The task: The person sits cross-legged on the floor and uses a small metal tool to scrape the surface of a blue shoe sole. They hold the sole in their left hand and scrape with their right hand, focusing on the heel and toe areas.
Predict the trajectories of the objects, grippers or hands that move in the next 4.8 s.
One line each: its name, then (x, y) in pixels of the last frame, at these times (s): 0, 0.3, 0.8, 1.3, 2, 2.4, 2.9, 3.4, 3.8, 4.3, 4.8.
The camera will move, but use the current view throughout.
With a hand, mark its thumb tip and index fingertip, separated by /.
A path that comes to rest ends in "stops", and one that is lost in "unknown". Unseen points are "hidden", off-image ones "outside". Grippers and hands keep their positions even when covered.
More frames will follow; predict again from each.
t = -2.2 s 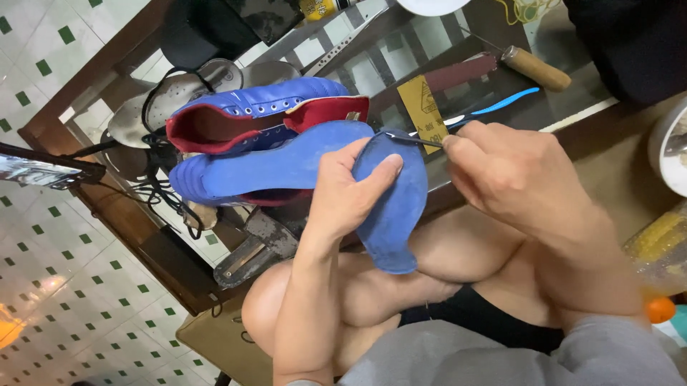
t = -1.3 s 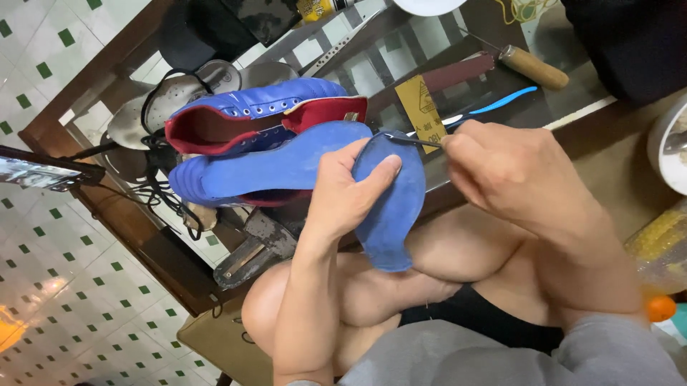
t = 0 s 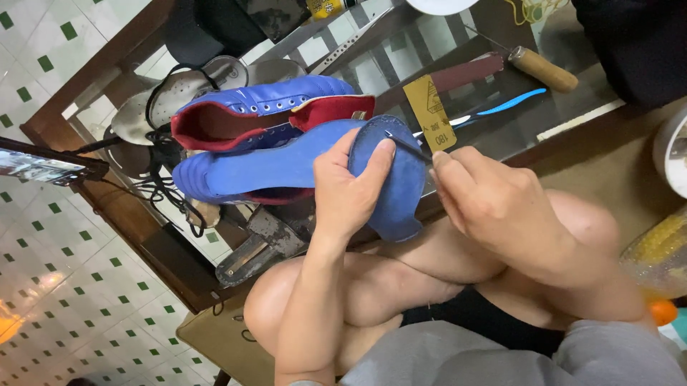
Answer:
right hand: (444, 175)/(437, 158) (445, 170)/(442, 154) (441, 167)/(437, 145) (441, 161)/(437, 142) (443, 164)/(434, 141) (443, 160)/(438, 150) (447, 163)/(440, 152) (443, 158)/(437, 152) (448, 160)/(442, 152) stops

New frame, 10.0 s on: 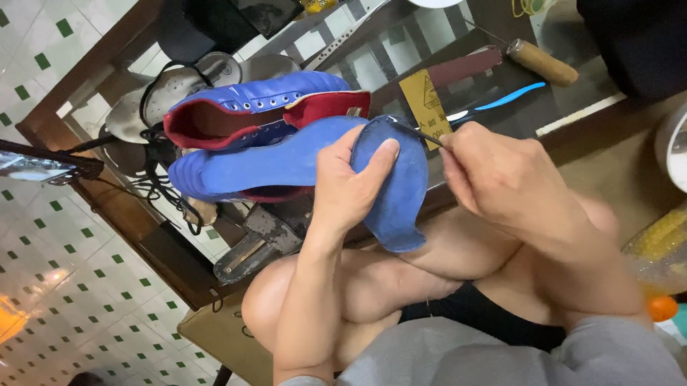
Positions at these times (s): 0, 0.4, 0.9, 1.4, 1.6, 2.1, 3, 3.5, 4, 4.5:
blue shoe sole with dark rim: (396, 186) (394, 187) (395, 186) (394, 188) (393, 186) (396, 190) (392, 195) (387, 194) (388, 210) (394, 219)
metal scraping tool with wooden handle: (434, 140) (438, 140) (429, 141) (436, 142) (435, 141) (431, 144) (431, 145) (436, 146) (456, 116) (431, 139)
left hand: (390, 149)/(390, 137) (388, 149)/(391, 137) (389, 150)/(392, 139) (389, 149)/(390, 135) (388, 149)/(389, 133) (393, 153)/(396, 142) (390, 159)/(395, 147) (386, 158)/(389, 143) (392, 165)/(398, 157) (406, 173)/(407, 173)
right hand: (450, 150)/(449, 144) (456, 149)/(457, 146) (444, 149)/(445, 146) (454, 149)/(452, 145) (452, 148)/(449, 144) (449, 151)/(445, 146) (452, 153)/(449, 149) (458, 151)/(455, 150) (475, 133)/(476, 123) (417, 151)/(427, 168)

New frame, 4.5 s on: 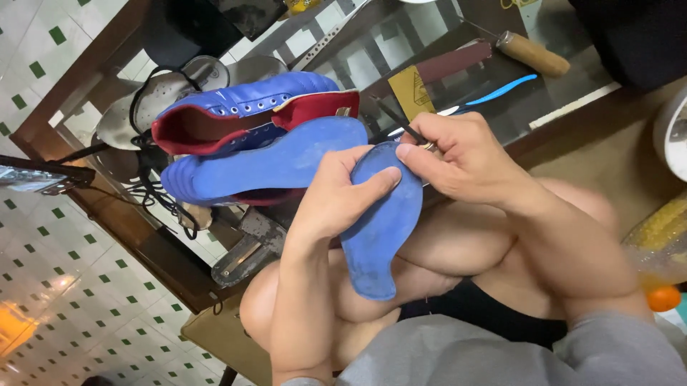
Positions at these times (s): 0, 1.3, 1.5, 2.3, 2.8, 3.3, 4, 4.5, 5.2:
blue shoe sole with dark rim: (382, 218) (388, 211) (387, 214) (398, 205) (392, 188) (393, 185) (391, 185) (389, 185) (385, 183)
metal scraping tool with wooden handle: (416, 136) (427, 121) (429, 119) (419, 92) (437, 152) (428, 150) (426, 150) (426, 145) (420, 138)
left hand: (394, 171)/(395, 171) (399, 162)/(393, 166) (397, 161)/(392, 165) (400, 151)/(401, 150) (382, 146)/(385, 129) (382, 146)/(385, 131) (379, 145)/(382, 131) (377, 145)/(380, 134) (371, 146)/(375, 135)
right hand: (402, 150)/(414, 166) (405, 136)/(416, 155) (415, 141)/(413, 150) (424, 96)/(417, 127) (455, 160)/(450, 148) (444, 157)/(444, 157) (442, 162)/(444, 159) (442, 155)/(438, 146) (445, 140)/(438, 137)

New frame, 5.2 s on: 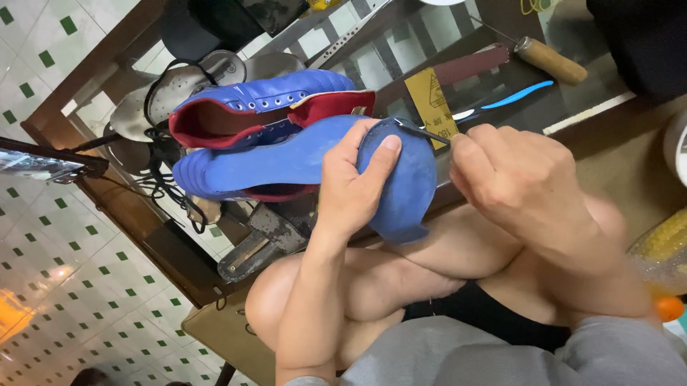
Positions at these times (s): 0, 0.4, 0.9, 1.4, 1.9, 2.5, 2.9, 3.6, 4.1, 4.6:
blue shoe sole with dark rim: (404, 183) (401, 189) (402, 191) (403, 191) (402, 192) (406, 195) (410, 198) (386, 170) (339, 180) (333, 192)
metal scraping tool with wooden handle: (441, 139) (450, 144) (449, 148) (448, 146) (441, 148) (447, 146) (477, 132) (491, 136) (439, 162) (446, 165)
left hand: (392, 146)/(395, 135) (393, 149)/(398, 140) (395, 151)/(400, 142) (398, 154)/(401, 141) (396, 155)/(401, 143) (402, 156)/(407, 146) (412, 164)/(413, 156) (411, 133)/(456, 142) (405, 175)/(384, 134) (391, 163)/(384, 150)
right hand: (467, 142)/(461, 139) (475, 145)/(470, 145) (475, 154)/(471, 154) (474, 150)/(469, 153) (463, 159)/(463, 158) (473, 151)/(473, 156) (460, 150)/(463, 133) (482, 102)/(475, 127) (422, 169)/(427, 206) (422, 174)/(418, 155)

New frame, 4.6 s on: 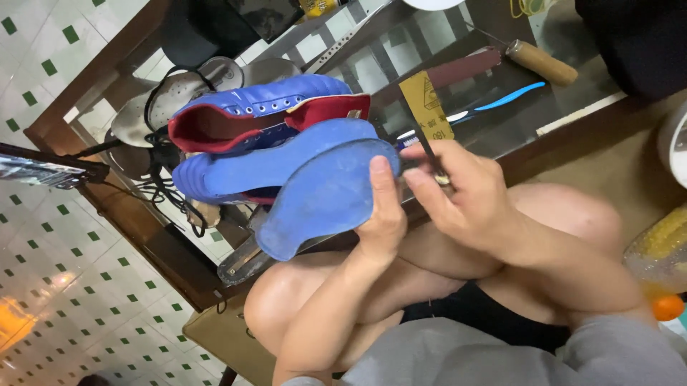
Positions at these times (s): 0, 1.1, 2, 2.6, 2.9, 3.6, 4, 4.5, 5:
blue shoe sole with dark rim: (326, 195) (327, 192) (313, 190) stops
metal scraping tool with wooden handle: (435, 166) (435, 150) (415, 158) (414, 154) stops
left hand: (382, 165)/(375, 153) (379, 166)/(377, 159) (363, 155)/(378, 153) (371, 156)/(384, 156) stops
right hand: (411, 175)/(407, 157) (436, 153)/(434, 146) (429, 171)/(429, 156) (428, 171)/(425, 153) (430, 170)/(426, 155) (427, 167)/(429, 157) (428, 164)/(427, 149) stops

